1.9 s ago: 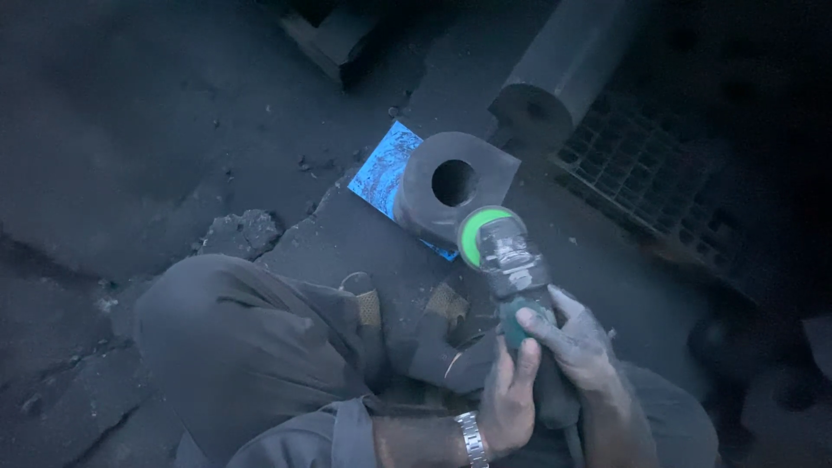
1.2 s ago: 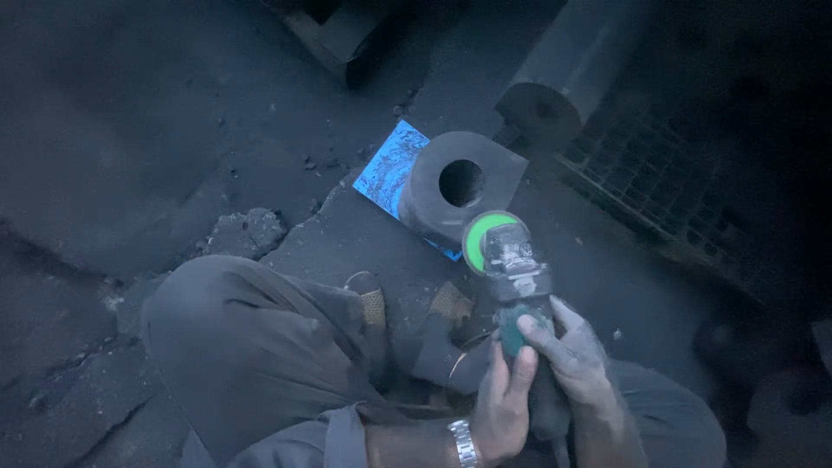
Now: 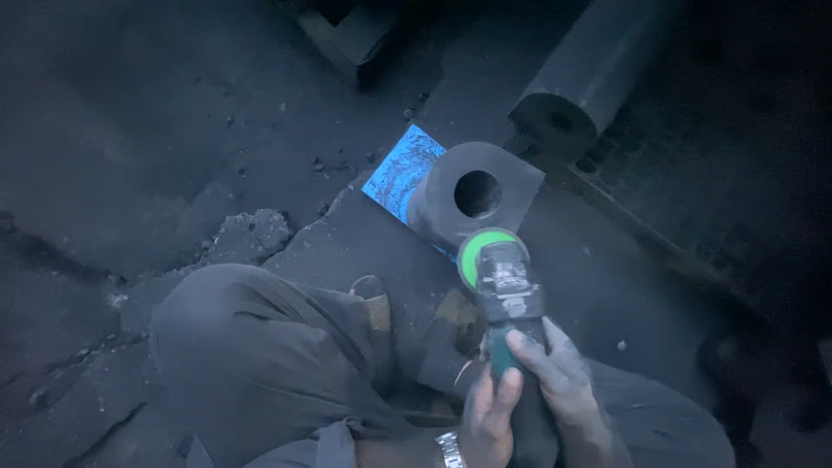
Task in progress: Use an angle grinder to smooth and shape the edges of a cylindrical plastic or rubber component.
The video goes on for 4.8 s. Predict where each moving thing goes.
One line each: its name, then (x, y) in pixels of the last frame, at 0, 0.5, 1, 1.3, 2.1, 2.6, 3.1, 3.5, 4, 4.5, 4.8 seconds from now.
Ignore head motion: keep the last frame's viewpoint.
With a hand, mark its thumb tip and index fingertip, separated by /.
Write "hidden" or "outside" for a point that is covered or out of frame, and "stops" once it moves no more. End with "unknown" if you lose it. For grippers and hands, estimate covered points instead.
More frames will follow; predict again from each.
angle grinder with green disc: (515, 331) (533, 333) (537, 338) (531, 333) (521, 326) (539, 330) (530, 319) (566, 317) (560, 300) stops
left hand: (513, 377)/(529, 350) (522, 375)/(531, 344) (526, 379)/(532, 341) (524, 376)/(527, 344) (515, 366)/(530, 339) (526, 364)/(536, 344) (519, 355)/(531, 339) (557, 351)/(557, 344) (562, 341)/(560, 333) (556, 354)/(559, 340) (554, 349)/(557, 339)
right hand: (520, 338)/(507, 333) (531, 339)/(512, 335) (538, 344)/(516, 338) (532, 341)/(515, 334) (522, 331)/(505, 324) (540, 332)/(522, 316) (533, 317)/(511, 313) (574, 317)/(546, 313) (560, 299)/(541, 296) (549, 309)/(539, 300) (543, 311)/(539, 304)

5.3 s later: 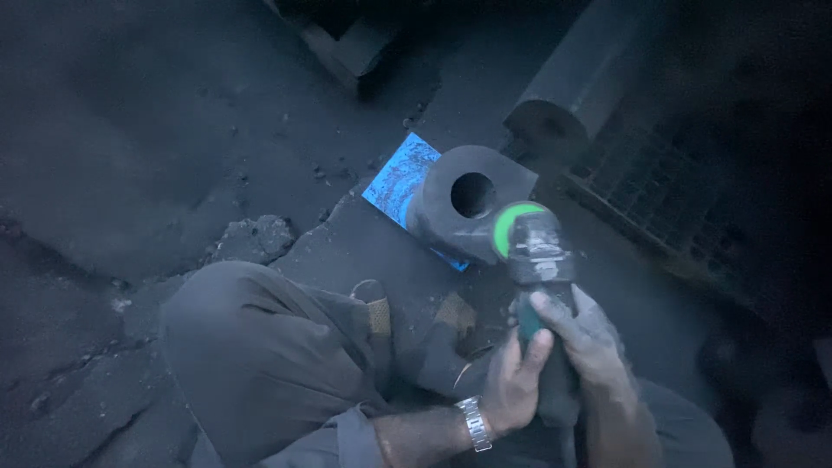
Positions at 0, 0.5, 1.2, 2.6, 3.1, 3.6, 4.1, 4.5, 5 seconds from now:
angle grinder with green disc: (543, 299) (525, 301) (556, 291) (521, 294) (539, 297) (545, 298) (542, 295) (529, 284) (517, 280)
left hand: (537, 333)/(546, 322) (533, 336)/(542, 326) (550, 325)/(549, 323) (522, 327)/(528, 315) (529, 329)/(536, 312) (535, 328)/(542, 315) (531, 322)/(539, 317) (518, 312)/(534, 310) (515, 313)/(528, 305)
right hand: (536, 294)/(526, 291) (523, 299)/(520, 290) (544, 292)/(535, 293) (509, 295)/(509, 288) (526, 295)/(524, 295) (536, 294)/(524, 291) (536, 285)/(520, 286) (514, 284)/(505, 282) (507, 285)/(503, 276)

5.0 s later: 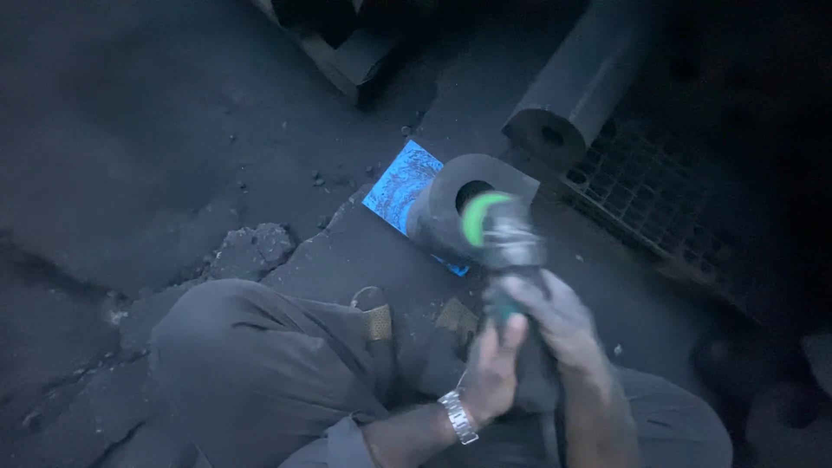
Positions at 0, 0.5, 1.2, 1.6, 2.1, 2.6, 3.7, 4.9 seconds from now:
angle grinder with green disc: (517, 286) (558, 288) (596, 316) (597, 334) (621, 337) (643, 343) (632, 341) (620, 343)
left hand: (515, 318)/(529, 311) (559, 332)/(556, 320) (571, 344)/(550, 329) (552, 277)/(540, 214) (423, 140)/(420, 113) (563, 296)/(564, 252) (500, 178)/(490, 122) (505, 272)/(531, 227)
right hand: (507, 290)/(504, 282) (562, 288)/(543, 286) (606, 311)/(582, 303) (617, 325)/(591, 310) (644, 330)/(608, 315) (676, 333)/(637, 317) (670, 328)/(628, 313) (653, 329)/(621, 320)

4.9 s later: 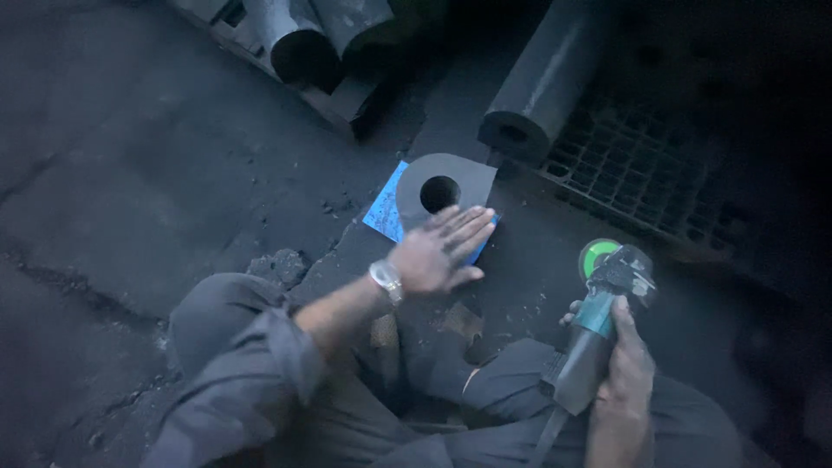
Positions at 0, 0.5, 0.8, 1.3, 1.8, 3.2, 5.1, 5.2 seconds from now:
angle grinder with green disc: (597, 319) (592, 321) (589, 319) (591, 328) (583, 327) (495, 297) hidden hidden
dark gray cylindrical block with a bore: (442, 204) (442, 204) (442, 204) (428, 201) (434, 206) (445, 234) (444, 211) (444, 211)
left hand: (471, 261)/(483, 213) (480, 302)/(461, 241) (496, 208)/(473, 156) (478, 217)/(435, 172) (483, 236)/(438, 211) (364, 209)/(374, 224) (760, 87)/outside (615, 122)/(649, 66)
right hand: (621, 297)/(600, 297) (617, 304)/(597, 303) (612, 299)/(591, 299) (616, 308)/(591, 305) (609, 308)/(583, 303) (497, 278)/(488, 280) unknown

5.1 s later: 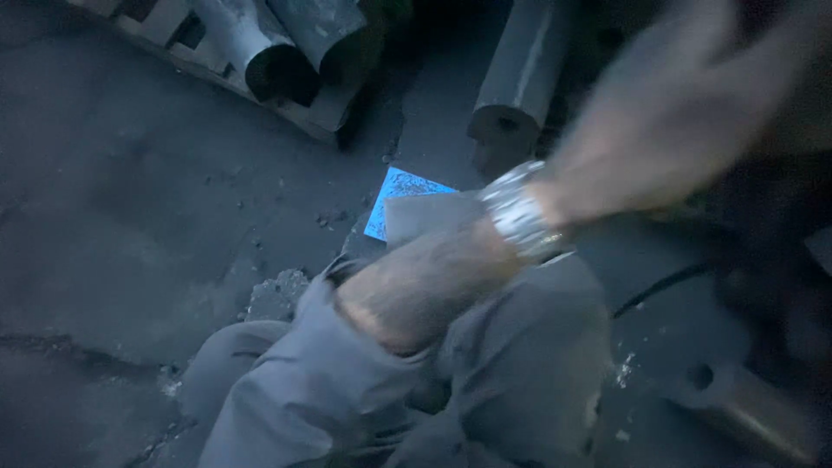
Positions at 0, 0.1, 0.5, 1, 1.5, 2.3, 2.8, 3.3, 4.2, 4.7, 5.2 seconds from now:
angle grinder with green disc: hidden hidden (430, 241) (381, 258) (380, 248) (431, 239) (482, 227) (487, 230) (538, 223) (683, 262) (656, 281)
dark gray cylindrical block with a bore: (445, 224) (445, 224) (445, 224) (445, 224) (445, 224) (445, 224) (445, 224) (445, 224) (445, 224) (445, 224) (471, 189)
left hand: (780, 48)/outside (636, 97)/(672, 37) (431, 275)/(427, 256) (370, 274)/(372, 276) (373, 262)/(375, 267) (429, 256)/(420, 257) (476, 242)/(458, 246) (487, 252)/(466, 247) (517, 238)/(505, 234) (522, 209)/(503, 168) (411, 207)/(393, 175)

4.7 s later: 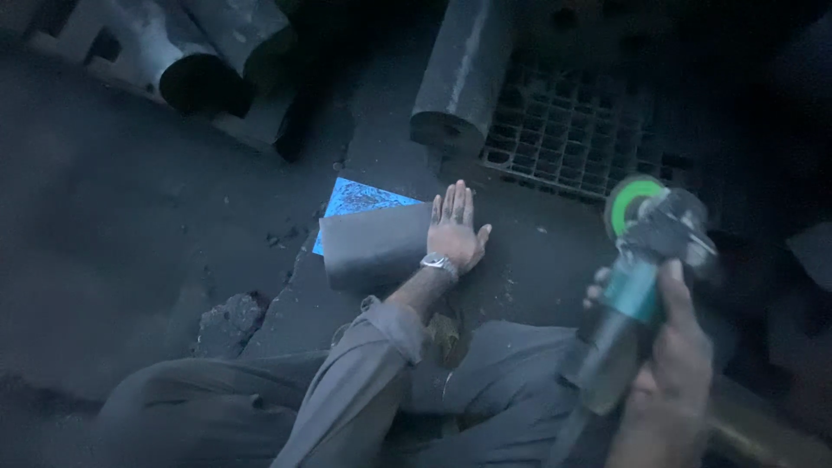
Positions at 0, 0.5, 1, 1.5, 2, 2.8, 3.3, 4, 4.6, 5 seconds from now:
angle grinder with green disc: (633, 292) (615, 306) (613, 307) (612, 304) (603, 307) (602, 303) (595, 308) (567, 320) (463, 340) (449, 346)
dark gray cylindrical block with a bore: (394, 246) (399, 237) (401, 237) (396, 238) (383, 234) (329, 235) (401, 236) (393, 229) (372, 228) (372, 228)
left hand: (486, 226)/(462, 186) (370, 237)/(348, 206) (338, 226)/(332, 240) (471, 269)/(475, 233) (470, 256)/(469, 228) (366, 231)/(328, 213) (423, 270)/(416, 232) (407, 289)/(396, 237) (443, 383)/(471, 370) (435, 389)/(463, 368)
right hand: (665, 265)/(651, 259) (648, 283)/(617, 281) (645, 281)/(610, 279) (646, 277)/(617, 275) (640, 275)/(604, 274) (631, 272)/(602, 272) (627, 284)/(597, 278) (587, 296)/(570, 298) (472, 326)/(457, 324) (448, 334)/(446, 331)

